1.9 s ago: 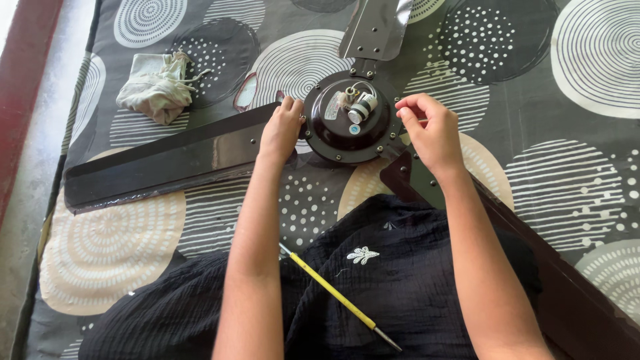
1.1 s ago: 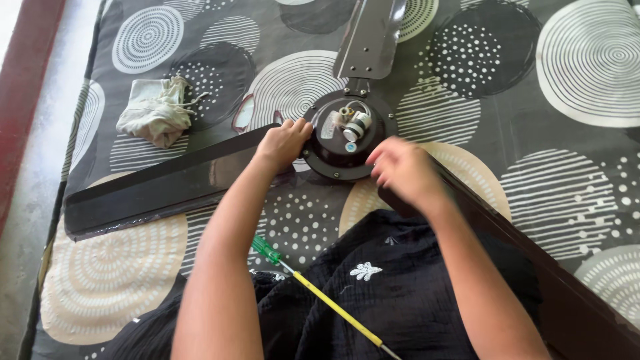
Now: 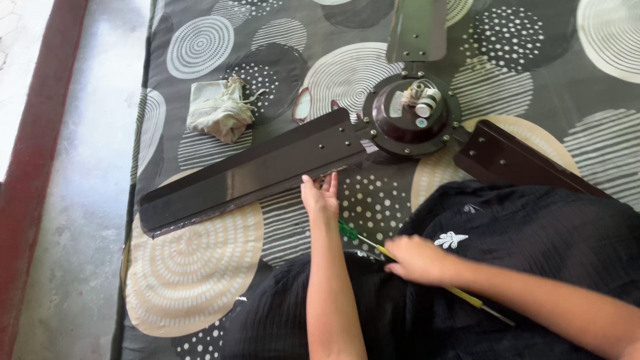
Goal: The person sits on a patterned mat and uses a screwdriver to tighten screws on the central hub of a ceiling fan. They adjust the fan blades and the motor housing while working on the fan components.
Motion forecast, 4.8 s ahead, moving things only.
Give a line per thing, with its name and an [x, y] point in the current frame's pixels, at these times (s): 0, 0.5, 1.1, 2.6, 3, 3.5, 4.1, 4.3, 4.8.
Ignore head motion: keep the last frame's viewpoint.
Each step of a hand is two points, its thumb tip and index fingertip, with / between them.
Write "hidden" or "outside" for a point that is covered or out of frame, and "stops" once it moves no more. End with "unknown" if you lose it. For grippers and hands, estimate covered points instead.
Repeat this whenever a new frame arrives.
left hand: [303, 177]/[310, 174] [298, 179]/[308, 176] [286, 194]/[291, 190] [377, 180]/[370, 183] [368, 171]/[363, 179] [359, 166]/[354, 174] stops
right hand: [382, 265]/[389, 249] [359, 116]/[365, 110] [363, 120]/[366, 112] [406, 70]/[411, 66] [405, 72]/[404, 69] [409, 70]/[407, 64] [388, 73]/[394, 66] [391, 70]/[388, 68] [397, 67]/[390, 66]

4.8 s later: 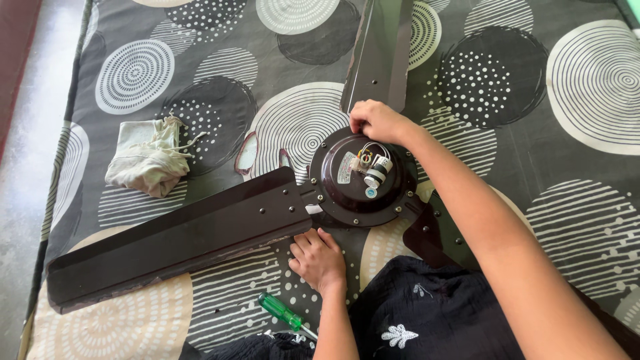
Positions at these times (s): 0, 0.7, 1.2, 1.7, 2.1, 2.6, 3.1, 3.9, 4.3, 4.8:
long screwdriver with green handle and yellow shaft: [310, 334] [348, 311] [476, 133] [461, 140] [451, 144] [440, 146] [416, 150] [430, 152] [458, 139] [455, 137]
left hand: [319, 229]/[312, 236] [351, 301]/[324, 301] [565, 141]/[539, 65] [482, 183]/[467, 153] [476, 159]/[460, 159] [460, 158]/[455, 151] [433, 167]/[429, 146] [448, 171]/[441, 155] [476, 150]/[465, 142] [470, 149]/[455, 147]
right hand: [363, 124]/[356, 123] [382, 347]/[385, 333] [417, 205]/[416, 200] [415, 179]/[417, 172] [417, 183]/[419, 181] [416, 183]/[418, 179] [407, 194]/[410, 185] [413, 191]/[410, 180] [439, 173]/[430, 161] [436, 177]/[426, 165]

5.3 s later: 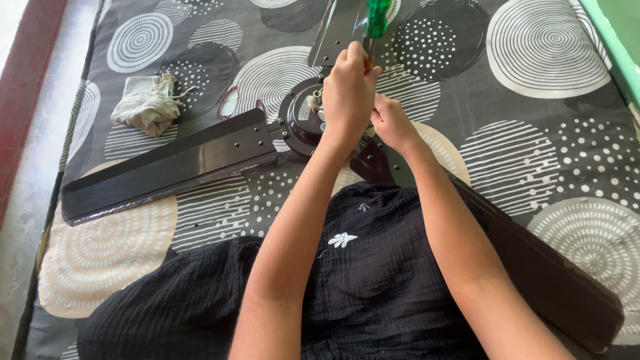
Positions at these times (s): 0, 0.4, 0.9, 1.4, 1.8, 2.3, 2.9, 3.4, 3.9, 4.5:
dark brown three-blade ceiling fan: [315, 116] [315, 116] [315, 116] [315, 116] [307, 118] [304, 135] [306, 157] stops
long screwdriver with green handle and yellow shaft: [368, 65] [371, 59] [370, 68] [431, 71] [432, 95] [385, 117] [357, 121] [339, 117] [340, 115] [328, 101]
left hand: [377, 67]/[361, 66] [366, 70]/[372, 58] [383, 69]/[374, 53] [242, 169]/[259, 174] [247, 168]/[250, 169] [248, 187]/[253, 190] [268, 205]/[270, 206] [221, 183]/[228, 180] [242, 186]/[249, 182] [249, 183]/[256, 180]
right hand: [367, 107]/[362, 102] [363, 110]/[362, 97] [363, 106]/[363, 98] [373, 91]/[374, 89] [366, 113]/[366, 110] [330, 135]/[327, 132] [307, 151]/[306, 149] [301, 151]/[305, 147] [297, 149]/[304, 147] [294, 144]/[307, 146]

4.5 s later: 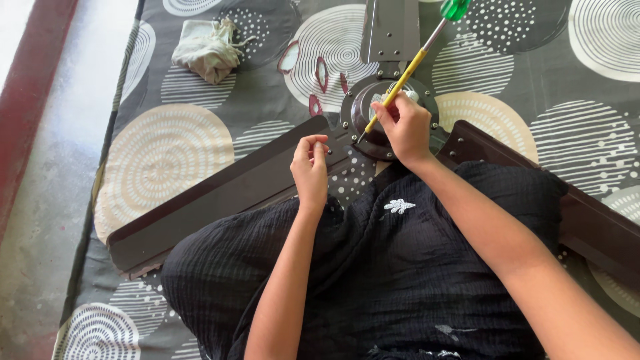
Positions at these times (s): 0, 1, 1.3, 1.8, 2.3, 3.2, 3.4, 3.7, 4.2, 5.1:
long screwdriver with green handle and yellow shaft: [418, 59] [390, 66] [382, 78] [378, 78] [373, 59] [477, 51] [487, 47] [477, 51] [418, 72] [370, 78]
left hand: [319, 142]/[325, 139] [359, 133]/[356, 131] [362, 132]/[354, 126] [359, 126]/[350, 120] [336, 136]/[323, 108] [359, 144]/[352, 139] [357, 147]/[350, 142] [356, 147]/[350, 139] [331, 135]/[321, 124] [350, 117]/[347, 113]
right hand: [374, 103]/[385, 106] [366, 112]/[363, 100] [357, 116]/[367, 109] [358, 121]/[360, 109] [358, 104]/[359, 97] [399, 89]/[402, 86] [402, 86]/[407, 81] [393, 88]/[398, 84] [366, 105]/[370, 101] [344, 108]/[353, 101]

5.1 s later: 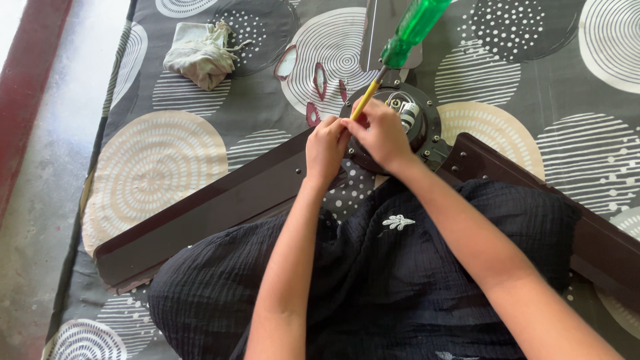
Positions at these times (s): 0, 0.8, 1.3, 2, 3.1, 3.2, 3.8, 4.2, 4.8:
long screwdriver with green handle and yellow shaft: [371, 90] [355, 68] [369, 82] [364, 90] [375, 71] [373, 71] [376, 76] [373, 68] [521, 27]
left hand: [351, 129]/[348, 125] [352, 123]/[351, 117] [354, 124]/[352, 118] [355, 117]/[344, 116] [360, 113]/[351, 114] [360, 113]/[351, 115] [353, 118]/[352, 114] [355, 115]/[352, 109] [332, 129]/[325, 141]
right hand: [345, 121]/[354, 113] [353, 106]/[348, 81] [354, 107]/[355, 88] [349, 109]/[357, 100] [358, 96]/[366, 94] [358, 97]/[366, 94] [352, 100]/[369, 94] [357, 100]/[365, 93] [459, 50]/[466, 45]

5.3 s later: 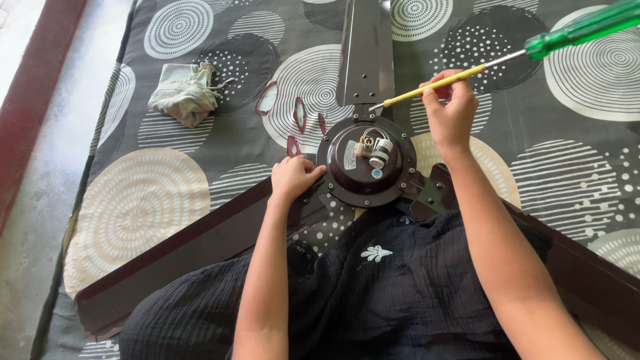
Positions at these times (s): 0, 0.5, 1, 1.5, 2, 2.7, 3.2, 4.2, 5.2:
long screwdriver with green handle and yellow shaft: [476, 70] [448, 69] [442, 69] [407, 62] [427, 41] [407, 47] stops
left hand: [324, 170]/[311, 176] [324, 172]/[316, 170] [322, 172]/[320, 168] [325, 172]/[319, 166] [325, 172]/[321, 162] stops
right hand: [427, 86]/[432, 81] [414, 89]/[419, 83] [409, 89]/[415, 84] [385, 85]/[390, 82] [397, 78]/[399, 70] [383, 75]/[389, 72] [380, 78]/[386, 75] [376, 81]/[381, 78] [375, 79]/[382, 78]

